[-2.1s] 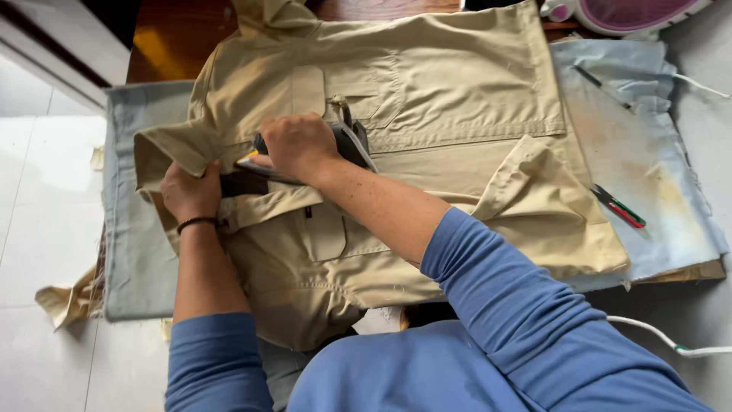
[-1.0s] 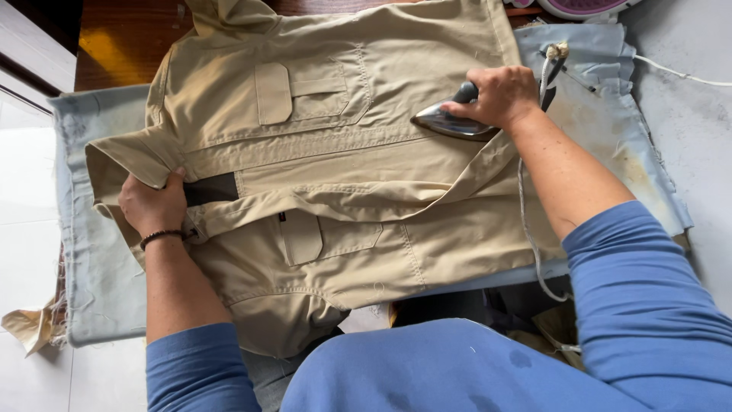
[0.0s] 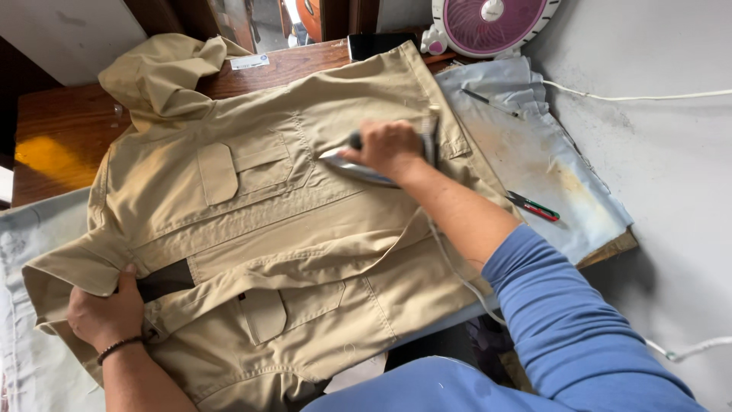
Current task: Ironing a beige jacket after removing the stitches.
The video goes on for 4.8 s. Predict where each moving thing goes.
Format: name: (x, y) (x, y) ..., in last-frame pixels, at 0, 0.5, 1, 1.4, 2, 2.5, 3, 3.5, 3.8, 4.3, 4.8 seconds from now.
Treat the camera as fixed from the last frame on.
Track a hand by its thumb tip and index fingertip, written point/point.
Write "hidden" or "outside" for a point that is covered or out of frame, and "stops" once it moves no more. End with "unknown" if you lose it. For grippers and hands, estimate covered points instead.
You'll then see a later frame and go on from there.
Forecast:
beige jacket: (292, 229) (289, 237) (296, 235) (300, 239) (297, 233) (298, 232) (299, 238) (304, 221) (306, 219) (304, 214) (294, 215)
grey corded clothes iron: (380, 160) (401, 108) (349, 175) (259, 231) (373, 177) (500, 140) (543, 152) stops
left hand: (130, 267)/(100, 281) (133, 274)/(103, 281) (139, 273)/(112, 282) (138, 271)/(111, 281) (139, 272)/(111, 275) (163, 375)/(133, 307) (84, 331)/(86, 316) (108, 277)/(91, 275) (130, 283)/(104, 284) (88, 221)/(89, 252) (63, 201)/(85, 217)
right hand: (337, 161)/(372, 144) (372, 101)/(401, 75) (326, 185)/(352, 160) (243, 259)/(255, 227) (355, 184)/(380, 157) (468, 132)/(507, 116) (446, 174)/(454, 164) (457, 152)/(468, 146) (456, 153)/(465, 145) (447, 149)/(467, 147) (458, 109)/(470, 101)

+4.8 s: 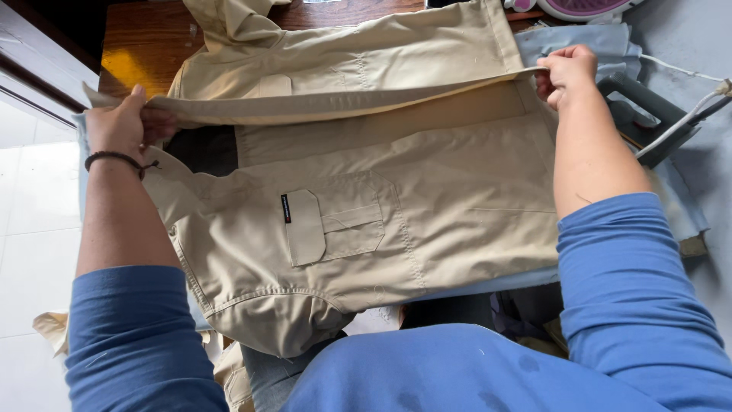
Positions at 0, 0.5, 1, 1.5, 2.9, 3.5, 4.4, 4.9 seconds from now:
grey corded clothes iron: (635, 120) (635, 120) (622, 119) (506, 117) (287, 167) (284, 160) (495, 122) (619, 120)
left hand: (147, 94)/(164, 114) (222, 145)/(194, 111) (192, 191)/(157, 159) (356, 215)/(336, 174) (188, 195)/(143, 181) (168, 193)/(146, 192) (173, 184)/(142, 190) (167, 185)/(131, 185)
right hand: (539, 66)/(555, 58) (506, 96)/(507, 82) (632, 96)/(635, 91) (462, 121)/(496, 98) (260, 183)/(279, 154) (251, 176)/(271, 145) (461, 120)/(494, 103) (576, 112)/(612, 102)

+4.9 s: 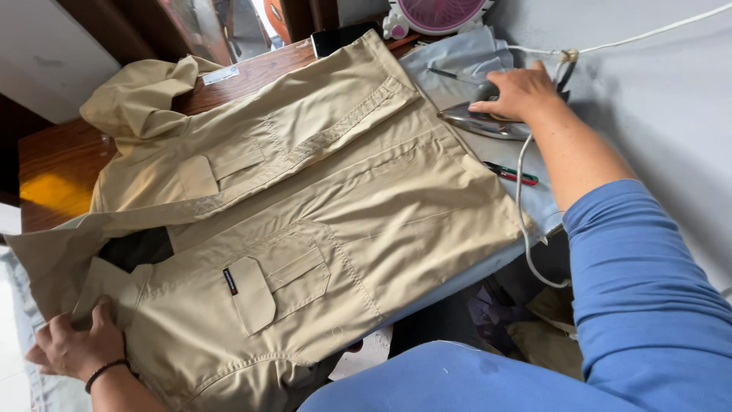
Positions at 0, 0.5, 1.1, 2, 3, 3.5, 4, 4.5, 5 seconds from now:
beige jacket: (280, 212) (271, 206) (274, 202) (273, 205) (270, 218) (285, 202) (209, 220) (261, 217) (225, 247)
grey corded clothes iron: (503, 112) (524, 103) (559, 109) (545, 100) stops
black, red and green thread snips: (511, 174) (511, 174) (511, 174) (548, 147) (498, 179) (415, 207) (321, 238) (212, 275) (170, 306)
left hand: (106, 300)/(67, 313) (99, 309)/(64, 323) (98, 304)/(64, 319) (88, 320)/(60, 329) (126, 363)/(93, 392) (168, 384)/(138, 361) (144, 318)/(78, 282) (192, 301)/(173, 295) (168, 325)/(164, 319)
right hand: (465, 117)/(493, 99) (509, 79)/(535, 81) (611, 105)/(603, 109) (544, 157)/(557, 147) (487, 185)/(502, 173) (488, 174)/(487, 181) unknown

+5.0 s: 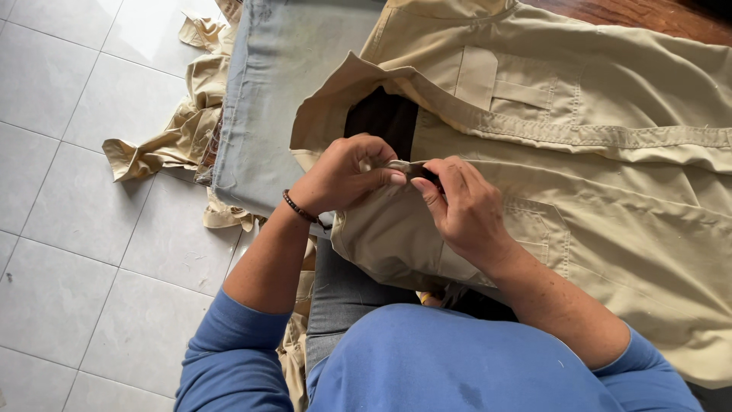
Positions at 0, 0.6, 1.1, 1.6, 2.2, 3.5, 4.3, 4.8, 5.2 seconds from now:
beige jacket: (520, 166) (558, 170) (596, 174) (596, 177) (599, 178) (603, 179) stops
black, red and green thread snips: (428, 175) (512, 194) (575, 188) (544, 204) (507, 203) (530, 212) (527, 219) (521, 224) (520, 226)
left hand: (403, 185)/(396, 174) (458, 204)/(453, 178) (511, 192)/(505, 196) (501, 192)/(496, 195) (481, 196)/(493, 201) (494, 214)/(493, 219) (509, 221)/(497, 227) stops
right hand: (419, 187)/(428, 173) (469, 197)/(475, 192) (541, 179)/(523, 189) (533, 205)/(521, 186) (507, 205)/(488, 201) (522, 219)/(518, 210) (526, 230)/(529, 221) (519, 234)/(526, 224) (521, 233)/(526, 224)

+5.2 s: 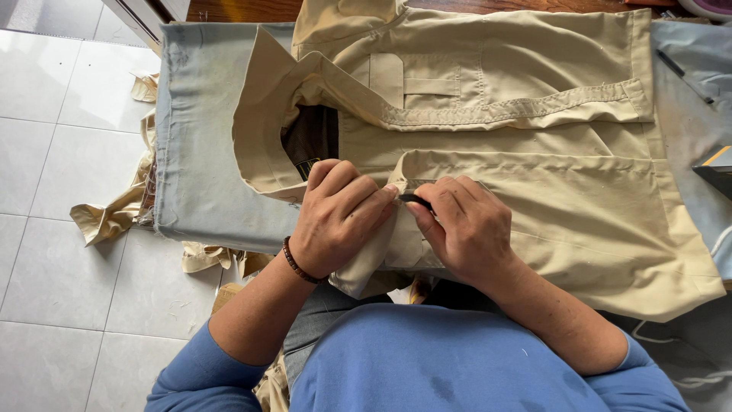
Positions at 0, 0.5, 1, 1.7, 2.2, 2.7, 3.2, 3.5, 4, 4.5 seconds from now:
beige jacket: (471, 147) (470, 147) (471, 151) (508, 148) (510, 148) (509, 149) (494, 157) (487, 161) (487, 162) (492, 157)
black, red and green thread snips: (416, 201) (449, 191) (438, 199) (479, 141) (477, 153) (454, 157) (445, 212) (428, 211) (438, 231) (464, 239)
left hand: (396, 196)/(389, 201) (392, 199)/(386, 203) (316, 105)/(261, 41) (407, 153)/(416, 144) (401, 147)/(411, 141) (399, 147)/(408, 141) (390, 148)/(398, 139) (362, 154)/(334, 121) (370, 258)/(378, 247) (399, 256)/(389, 232)
right hand: (414, 207)/(420, 198) (419, 194)/(415, 190) (411, 202)/(411, 210) (441, 144)/(447, 142) (463, 156)/(459, 118) (439, 166)/(446, 145) (409, 217)/(415, 194) (407, 225)/(412, 215) (411, 226)/(421, 222) (452, 243)/(449, 223)

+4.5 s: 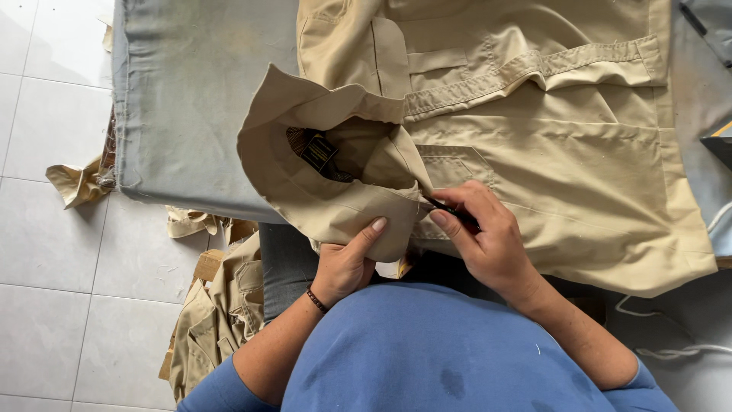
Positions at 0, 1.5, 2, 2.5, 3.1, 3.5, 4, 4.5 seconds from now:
black, red and green thread snips: (448, 209) (424, 208) (455, 188) (423, 216) (426, 209) (413, 204) (432, 200) (415, 212)
left hand: (381, 226)/(371, 200) (384, 233)/(374, 209) (379, 232)/(369, 207) (351, 227)/(354, 214) (359, 233)/(347, 213) (363, 233)/(358, 215) (363, 230)/(353, 206) (365, 230)/(354, 206)
right hand: (436, 214)/(433, 192) (414, 210)/(421, 207) (426, 194)/(427, 205) (396, 230)/(397, 214) (394, 219)/(396, 197) (396, 210)/(400, 212) (417, 210)/(407, 183) (405, 219)/(408, 204)

